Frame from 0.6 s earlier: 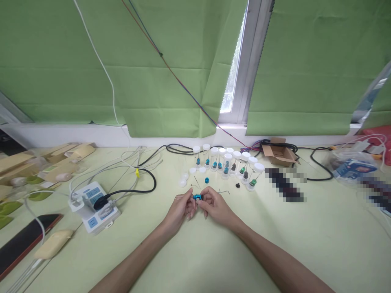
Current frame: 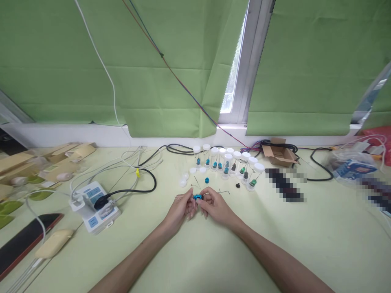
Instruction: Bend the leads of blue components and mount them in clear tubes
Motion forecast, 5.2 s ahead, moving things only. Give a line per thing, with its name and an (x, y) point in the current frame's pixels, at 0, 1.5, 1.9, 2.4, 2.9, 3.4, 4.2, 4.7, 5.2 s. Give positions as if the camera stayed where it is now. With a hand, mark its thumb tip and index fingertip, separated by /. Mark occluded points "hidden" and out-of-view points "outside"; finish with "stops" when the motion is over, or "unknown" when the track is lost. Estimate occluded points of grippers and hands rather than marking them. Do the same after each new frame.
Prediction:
right hand: (198, 199)/(200, 199) (198, 200)/(199, 201) (199, 198)/(202, 208) (199, 197)/(203, 209) (199, 200)/(201, 209) (199, 200)/(201, 208) (200, 196)/(204, 211) stops

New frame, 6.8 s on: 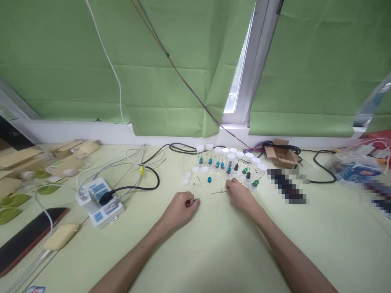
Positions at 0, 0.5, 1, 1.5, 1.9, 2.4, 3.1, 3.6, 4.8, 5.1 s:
thin metal rod: (219, 192) (224, 192) (217, 191) (209, 190) (201, 198) (203, 197) (205, 194) (205, 193) hidden hidden
left hand: (197, 201)/(187, 208) (200, 204)/(191, 212) (200, 206)/(192, 214) (199, 197)/(192, 210) (197, 191)/(194, 209) (198, 191)/(194, 208) (194, 196)/(192, 209) (195, 197)/(193, 210) (192, 193)/(188, 203) (193, 194)/(189, 202)
right hand: (231, 190)/(228, 192) (237, 194)/(230, 195) (237, 193)/(228, 191) (219, 195)/(213, 197) (213, 205)/(203, 204) (215, 203)/(203, 200) (215, 197)/(204, 196) (215, 198)/(204, 196) (207, 201)/(200, 201) (204, 203)/(199, 204)

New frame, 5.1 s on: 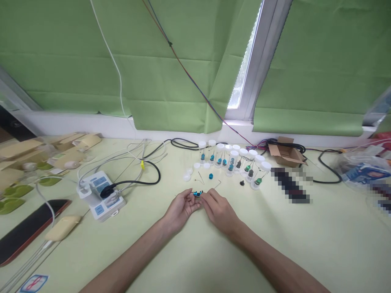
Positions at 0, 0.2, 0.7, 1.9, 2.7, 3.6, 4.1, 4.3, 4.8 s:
blue metal component: (198, 194) (198, 193) (199, 192) (201, 185) stops
left hand: (194, 190)/(190, 198) (194, 189)/(192, 196) (195, 190)/(194, 194) (196, 190)/(202, 191) (200, 188)/(205, 193) (199, 191)/(204, 202) (199, 193)/(203, 204) (200, 192)/(205, 202) (198, 188)/(203, 192)
right hand: (205, 200)/(199, 201) (205, 201)/(199, 201) (206, 201)/(198, 202) (211, 195)/(202, 192) (208, 196)/(201, 195) (207, 194)/(206, 197) stops

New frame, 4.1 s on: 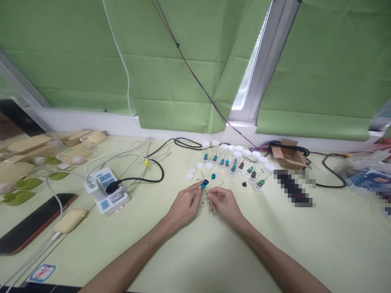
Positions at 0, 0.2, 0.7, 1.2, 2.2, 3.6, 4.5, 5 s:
blue metal component: (204, 185) (205, 185) (205, 184) (204, 185) (202, 189) (202, 192) (197, 186) (194, 187)
left hand: (202, 191)/(206, 202) (203, 191)/(207, 201) (201, 187)/(206, 191) (203, 187)/(205, 183) (207, 194)/(207, 183) (207, 197)/(207, 189) (203, 190)/(201, 184) (201, 190)/(198, 186)

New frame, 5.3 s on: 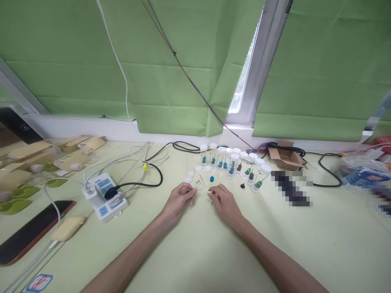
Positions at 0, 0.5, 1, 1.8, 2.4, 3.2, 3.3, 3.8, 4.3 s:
blue metal component: (197, 193) (203, 198) (210, 203) (209, 206) (210, 206) (209, 205) (211, 200) (229, 180) (224, 183)
clear plastic tube: (189, 179) (189, 179) (189, 179) (184, 184) (209, 183) (210, 188) stops
short black-tipped metal pin: (209, 199) (205, 191) (206, 195) (208, 199) stops
left hand: (198, 190)/(192, 189) (205, 195)/(200, 197) (191, 186)/(192, 176) (189, 184)/(189, 188) (196, 186)/(195, 178) (198, 192)/(202, 188) (195, 191)/(199, 186) stops
right hand: (211, 194)/(208, 193) (211, 189)/(209, 195) (213, 194)/(210, 198) (212, 196)/(208, 201) (211, 197)/(208, 201) (214, 193)/(211, 197) (218, 188)/(216, 192) (248, 170)/(245, 176) (242, 171)/(241, 177)

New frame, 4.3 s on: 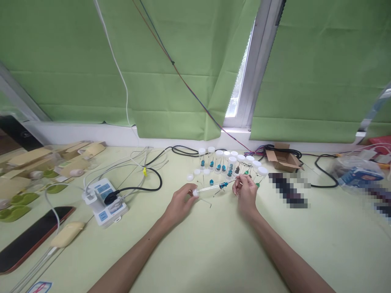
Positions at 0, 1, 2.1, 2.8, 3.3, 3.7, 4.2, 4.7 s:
blue metal component: (223, 186) (212, 191) (208, 189) (207, 189) (206, 189) (204, 187) (203, 190) (202, 191)
thin metal rod: (232, 181) (219, 188) (217, 187) (216, 188) (216, 188) (215, 186) (214, 189) (213, 190)
right hand: (240, 174)/(239, 180) (228, 178)/(230, 186) (224, 183)/(229, 189) (223, 184)/(227, 189) (222, 184)/(225, 189) (224, 181)/(229, 191) (222, 184)/(228, 193) (220, 188)/(225, 194)

